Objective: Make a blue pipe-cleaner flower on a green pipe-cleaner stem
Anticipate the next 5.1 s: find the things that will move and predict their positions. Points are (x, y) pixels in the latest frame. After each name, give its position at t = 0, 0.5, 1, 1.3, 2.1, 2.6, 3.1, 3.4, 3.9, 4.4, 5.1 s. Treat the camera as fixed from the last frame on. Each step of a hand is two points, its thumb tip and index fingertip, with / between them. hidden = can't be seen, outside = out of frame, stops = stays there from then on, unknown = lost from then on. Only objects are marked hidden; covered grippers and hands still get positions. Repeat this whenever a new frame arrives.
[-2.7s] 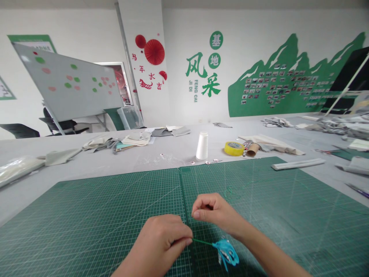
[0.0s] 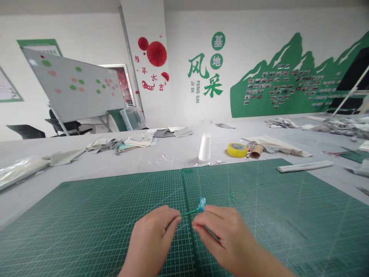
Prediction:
blue pipe-cleaner flower with green stem: (199, 207) (192, 195) (196, 196) (202, 202) (224, 250) (203, 208) (196, 197) (197, 197) (201, 201) (202, 203) (199, 198)
left hand: (176, 216)/(181, 225) (170, 209)/(174, 214) (173, 209)/(178, 217) (178, 213)/(182, 221) (191, 241)/(188, 259) (178, 218)/(182, 227) (173, 211)/(180, 208) (174, 212)/(182, 209) (179, 214)/(187, 212) (179, 215)/(188, 212) (177, 213)/(186, 208)
right hand: (198, 225)/(196, 236) (194, 224)/(192, 237) (188, 221)/(191, 231) (189, 219)/(193, 226) (196, 217)/(200, 224) (196, 227)/(196, 238) (195, 227)/(194, 241) (188, 233)/(181, 218) (190, 212)/(191, 219) (191, 220)/(193, 223) (187, 224)/(181, 213)

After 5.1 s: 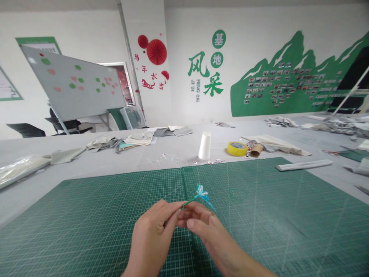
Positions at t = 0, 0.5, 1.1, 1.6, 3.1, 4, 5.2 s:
blue pipe-cleaner flower with green stem: (198, 195) (199, 196) (204, 200) (226, 247) (194, 195) (224, 235) (200, 203)
left hand: (176, 210)/(186, 205) (176, 211)/(183, 209) (180, 212)/(184, 218) (193, 238)/(194, 251) (173, 208)/(178, 212) (191, 230)/(196, 242) (177, 213)/(181, 222)
right hand: (187, 221)/(181, 210) (184, 218)/(185, 229) (188, 212)/(189, 218) (197, 228)/(201, 228) (191, 222)/(188, 231) (192, 218)/(192, 224) (197, 225)/(199, 237)

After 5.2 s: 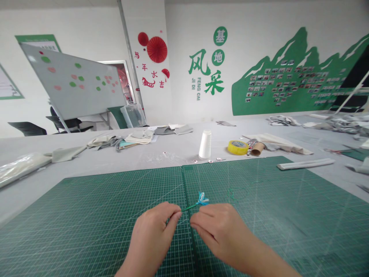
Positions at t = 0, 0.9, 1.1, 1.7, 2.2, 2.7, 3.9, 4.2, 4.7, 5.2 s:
blue pipe-cleaner flower with green stem: (200, 202) (196, 192) (203, 199) (219, 220) (222, 246) (198, 200) (220, 221) (228, 252) (216, 235) (196, 198)
left hand: (177, 211)/(181, 220) (175, 207)/(180, 213) (179, 211)/(184, 216) (188, 220)/(192, 234) (190, 236)/(192, 253) (174, 211)/(180, 218) (187, 222)/(188, 241) (195, 242)/(190, 260) (187, 229)/(188, 245) (174, 209)/(179, 214)
right hand: (197, 223)/(199, 235) (191, 216)/(186, 224) (189, 212)/(186, 220) (191, 208)/(191, 215) (194, 211)/(196, 220) (194, 221)/(193, 231) (190, 212)/(191, 220) (191, 219)/(196, 224) (194, 214)/(200, 223) (194, 224)/(191, 235)

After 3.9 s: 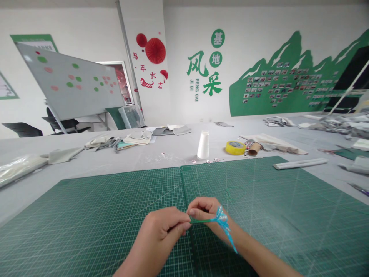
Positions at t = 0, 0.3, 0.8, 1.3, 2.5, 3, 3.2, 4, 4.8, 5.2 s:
blue pipe-cleaner flower with green stem: (217, 219) (225, 248) (213, 233) (194, 197) (208, 205) (220, 244) (218, 239) (195, 196) (189, 187) (193, 191)
left hand: (186, 221)/(186, 239) (193, 240)/(188, 258) (186, 227)/(186, 243) (172, 209)/(178, 213) (183, 216)/(184, 228) (190, 239)/(192, 254) (185, 232)/(187, 245) (179, 207)/(183, 213) (175, 203)/(175, 214) (178, 205)/(179, 218)
right hand: (188, 211)/(189, 219) (190, 218)/(195, 222) (192, 213)/(198, 221) (192, 223)/(189, 233) (187, 215)/(188, 220) (193, 218)/(196, 223) (193, 215)/(195, 223) (193, 220)/(195, 232) (218, 178)/(214, 182) (196, 218)/(184, 190)

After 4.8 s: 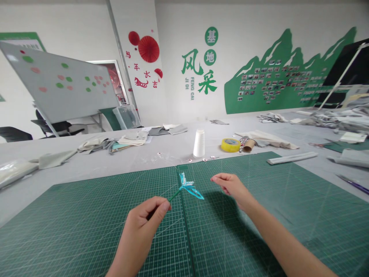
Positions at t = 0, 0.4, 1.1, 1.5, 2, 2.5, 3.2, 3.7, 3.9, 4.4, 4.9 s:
blue pipe-cleaner flower with green stem: (183, 187) (187, 191) (192, 193) (193, 193) (203, 209) (219, 249) (192, 198) (188, 190) (192, 191) (215, 230) (211, 244)
left hand: (169, 203)/(169, 215) (172, 206)/(173, 218) (178, 208)/(178, 222) (179, 213)/(174, 218) (180, 220)/(181, 228) (184, 245)/(191, 255) (168, 211)/(174, 216) (166, 205)/(171, 208) (171, 207)/(173, 211) (182, 231)/(187, 238) (177, 238)/(186, 254)
right hand: (213, 176)/(209, 180) (191, 217)/(179, 190) (180, 208)/(185, 216) (180, 207)/(186, 215) (183, 222)/(185, 221) (188, 232)/(191, 231) (187, 219)/(187, 228) (185, 216)/(183, 227) (181, 213)/(183, 226) (184, 215)/(187, 218) (187, 216)/(189, 221)

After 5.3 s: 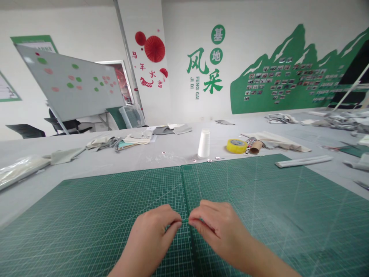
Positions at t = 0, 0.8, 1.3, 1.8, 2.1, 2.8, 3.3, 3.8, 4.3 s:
blue pipe-cleaner flower with green stem: (185, 222) (200, 196) (225, 251) (197, 227) (195, 198) (205, 198) (225, 238) (219, 236) (186, 218)
left hand: (176, 220)/(181, 230) (174, 208)/(179, 217) (190, 244)/(196, 255) (179, 227)/(181, 240) (171, 209)/(176, 215) (177, 210)/(183, 217) (189, 231)/(195, 246) (186, 230)/(186, 247) (176, 216)/(179, 228)
right hand: (191, 218)/(192, 227) (187, 219)/(190, 224) (194, 221)/(200, 223) (194, 215)/(199, 223) (192, 224)/(194, 234) (186, 212)/(190, 219) (192, 216)/(195, 221) (194, 209)/(198, 218) (193, 217)/(193, 229)

